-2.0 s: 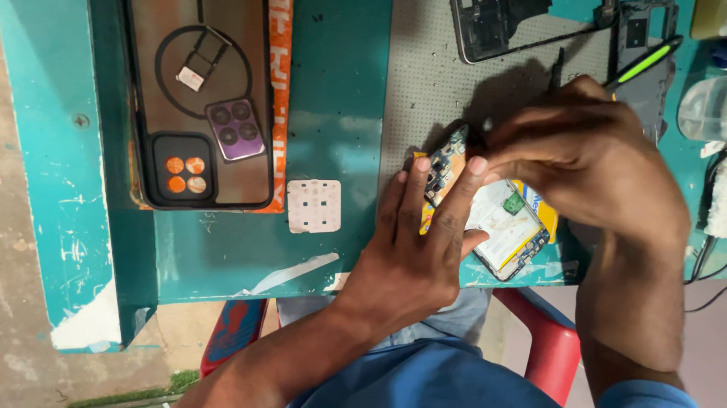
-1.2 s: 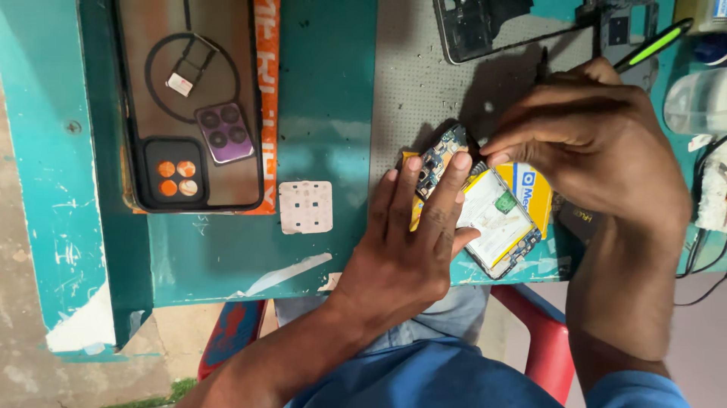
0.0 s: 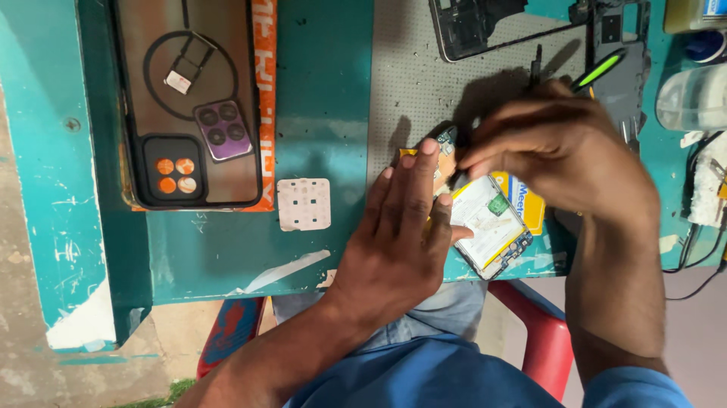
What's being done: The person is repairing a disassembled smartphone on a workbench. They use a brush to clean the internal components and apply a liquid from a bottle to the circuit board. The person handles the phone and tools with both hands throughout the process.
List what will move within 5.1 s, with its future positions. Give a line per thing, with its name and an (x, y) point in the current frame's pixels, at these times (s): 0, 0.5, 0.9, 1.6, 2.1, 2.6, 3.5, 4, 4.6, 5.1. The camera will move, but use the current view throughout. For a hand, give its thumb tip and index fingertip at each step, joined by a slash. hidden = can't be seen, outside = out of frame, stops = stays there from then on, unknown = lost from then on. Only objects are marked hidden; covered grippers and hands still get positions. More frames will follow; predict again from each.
green and black toothbrush: (541, 117) (545, 117) (552, 115) (549, 118) (548, 115) (550, 111) (588, 149) (568, 284) (554, 288) (559, 286)
opened smartphone with exposed circuit board and battery: (469, 204) (472, 207) (472, 204) (472, 205) (469, 204) (467, 204) (475, 227) (470, 249) stops
left hand: (473, 235)/(439, 194) (472, 236)/(440, 198) (473, 233)/(440, 199) (473, 235)/(439, 201) (472, 236)/(436, 202) (468, 239)/(437, 199) (419, 230)/(439, 200) (425, 223)/(426, 213) (424, 222)/(426, 209) (417, 237)/(423, 227)
right hand: (481, 166)/(466, 154) (481, 174)/(471, 162) (479, 166)/(468, 156) (474, 174)/(466, 163) (472, 174)/(464, 163) (474, 173)/(465, 161) (538, 171)/(536, 142) (494, 318)/(475, 279) (496, 318)/(474, 282) (501, 322)/(472, 283)

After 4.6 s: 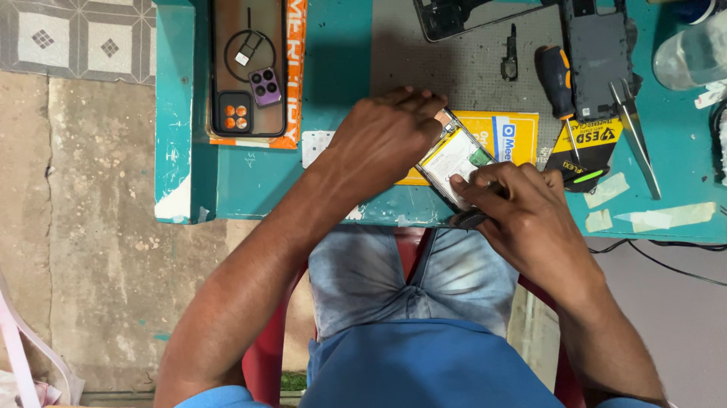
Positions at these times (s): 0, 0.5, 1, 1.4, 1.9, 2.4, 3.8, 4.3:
green and black toothbrush: (532, 196) (537, 194) (538, 194) (550, 194) (557, 195) (557, 193) (556, 189) (549, 195)
left hand: (420, 134)/(424, 126) (412, 146)/(420, 140) (424, 138)/(423, 121) (421, 144)/(421, 122) (426, 151)/(417, 130) (426, 157)/(418, 140) (430, 168)/(433, 154) (422, 165)/(430, 123)
right hand: (482, 228)/(457, 186) (486, 231)/(456, 186) (483, 228)/(455, 182) (484, 229)/(456, 185) (488, 222)/(459, 185) (487, 214)/(459, 182) (491, 217)/(460, 182) (470, 238)/(458, 176)

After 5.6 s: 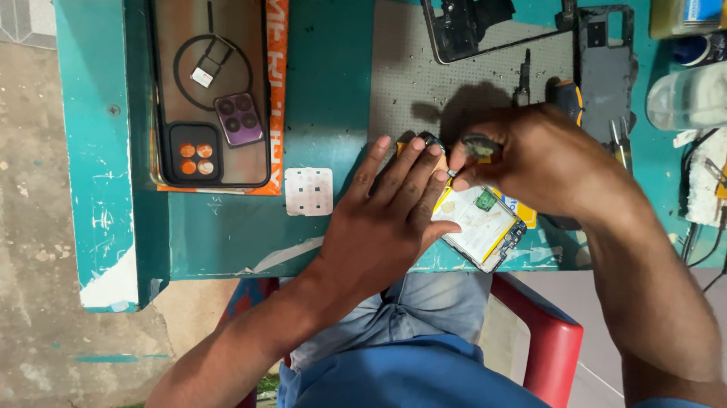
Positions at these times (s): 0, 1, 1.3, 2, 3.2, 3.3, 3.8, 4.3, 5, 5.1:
green and black toothbrush: (479, 150) (488, 174) (484, 179) (566, 103) (503, 30) stops
dark bottle with yellow and white label: hidden hidden hidden hidden (622, 59) (574, 108) (540, 107) (566, 92) (586, 85) (587, 83)
left hand: (452, 233)/(436, 169) (454, 240)/(438, 173) (453, 241)/(438, 174) (450, 240)/(435, 174) (449, 252)/(442, 167) (450, 251)/(447, 165) (457, 247)/(453, 158) (471, 244)/(460, 166) (473, 212)/(484, 165) (472, 207)/(486, 166)
right hand: (460, 182)/(459, 153) (473, 189)/(462, 165) (469, 191)/(466, 165) (532, 133)/(551, 75) (569, 100)/(631, 57) (517, 137)/(601, 83) (531, 138)/(517, 126) (527, 119)/(582, 83) (555, 120)/(538, 101) (549, 120)/(534, 109)

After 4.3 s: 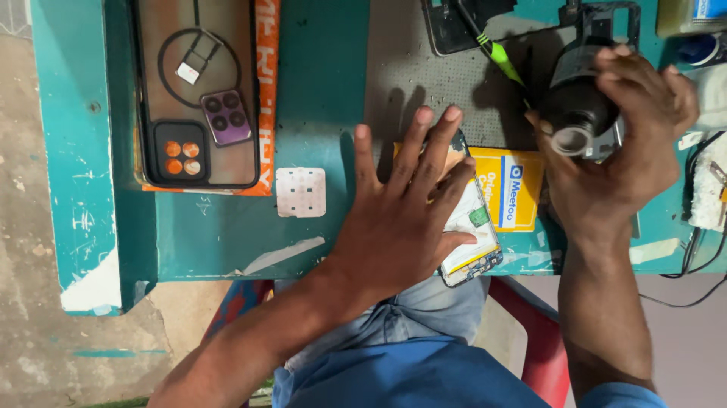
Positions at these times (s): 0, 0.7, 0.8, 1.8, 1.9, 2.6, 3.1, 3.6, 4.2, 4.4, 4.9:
opened smartphone with exposed circuit board and battery: (461, 209) (466, 205) (466, 203) (462, 188) (462, 188) (461, 188) (462, 187) (461, 188) (463, 189) (459, 193) (452, 206)
dark bottle with yellow and white label: (579, 93) (599, 87) (600, 85) (599, 81) (599, 80) (610, 85) (611, 84) (611, 86) (616, 87) (625, 97) hidden
left hand: (476, 247)/(468, 166) (479, 214)/(491, 167) (477, 209)/(494, 168) (464, 195)/(498, 161) (461, 197)/(499, 162) (460, 196)/(500, 167) (454, 196)/(494, 168) (455, 196)/(492, 172) (457, 199)/(499, 165) (460, 201)/(487, 170) (449, 217)/(477, 183)
right hand: (537, 120)/(599, 84) (564, 122)/(549, 102) (558, 121)/(545, 110) (536, 119)/(530, 109) (538, 119)/(530, 110) (543, 124)/(538, 114) (549, 125)/(534, 111) (548, 128)/(535, 112) (553, 127)/(543, 111) (595, 132)/(613, 102) outside

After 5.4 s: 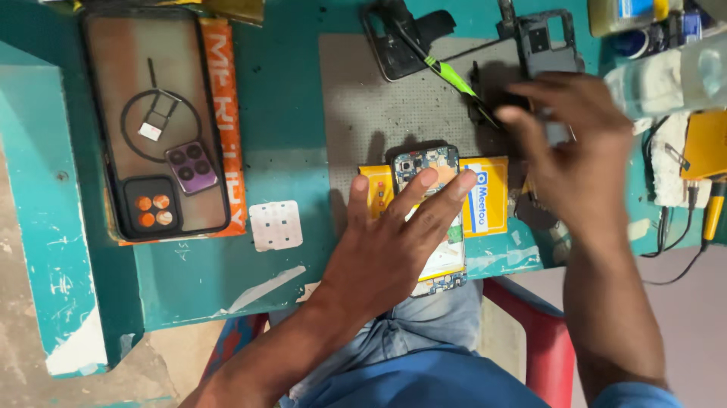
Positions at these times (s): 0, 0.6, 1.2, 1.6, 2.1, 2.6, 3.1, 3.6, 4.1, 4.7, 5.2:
green and black toothbrush: (448, 74) (493, 55) (542, 168) (532, 131) (532, 134) (530, 131) (530, 133) (528, 140) (480, 173) (489, 179) (485, 175)
left hand: (431, 231)/(451, 198) (435, 233)/(453, 198) (426, 231)/(455, 197) (431, 225)/(453, 193) (440, 229)/(425, 208) (441, 228)/(439, 190) (439, 236)/(438, 196) (440, 235)/(440, 190) (437, 236)/(431, 194) (441, 236)/(425, 196) (440, 236)/(425, 197)
right hand: (510, 122)/(524, 98) (513, 78)/(508, 61) (545, 182)/(501, 156) (476, 186)/(467, 163) (479, 170)/(470, 157) (471, 173)/(465, 162) (467, 173)/(458, 168) (469, 170)/(456, 164) (464, 175)/(460, 157) (465, 177)/(452, 165) (462, 175)/(454, 162)

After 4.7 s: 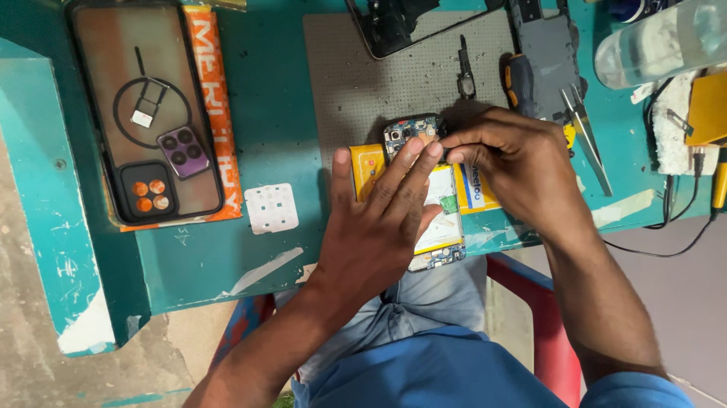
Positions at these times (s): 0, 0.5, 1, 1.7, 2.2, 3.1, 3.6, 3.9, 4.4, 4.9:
green and black toothbrush: (483, 148) (479, 145) (482, 152) (514, 139) (531, 128) (501, 101) (493, 88) (495, 88) (480, 85) (483, 87)
right hand: (460, 150)/(446, 138) (457, 148)/(448, 134) (463, 151)/(453, 141) (457, 154)/(445, 145) (491, 131)/(470, 121) (468, 138)/(440, 136) (458, 136)/(437, 133) (468, 136)/(444, 137) (459, 136)/(439, 137) (456, 137)/(432, 136)

